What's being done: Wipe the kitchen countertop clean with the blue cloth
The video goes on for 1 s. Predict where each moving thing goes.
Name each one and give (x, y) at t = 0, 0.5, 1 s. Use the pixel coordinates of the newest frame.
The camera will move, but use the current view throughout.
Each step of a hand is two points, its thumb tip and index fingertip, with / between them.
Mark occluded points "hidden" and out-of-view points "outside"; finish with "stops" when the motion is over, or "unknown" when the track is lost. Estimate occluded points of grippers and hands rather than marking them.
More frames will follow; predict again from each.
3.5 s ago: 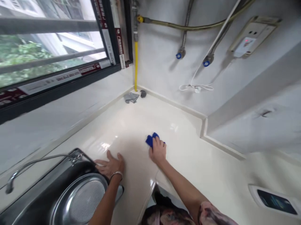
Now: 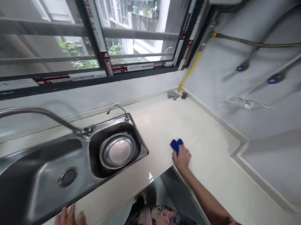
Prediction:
blue cloth: (177, 146) (176, 149) (203, 180)
right hand: (176, 151)/(178, 145) (172, 156)/(177, 148) (201, 186)/(205, 180)

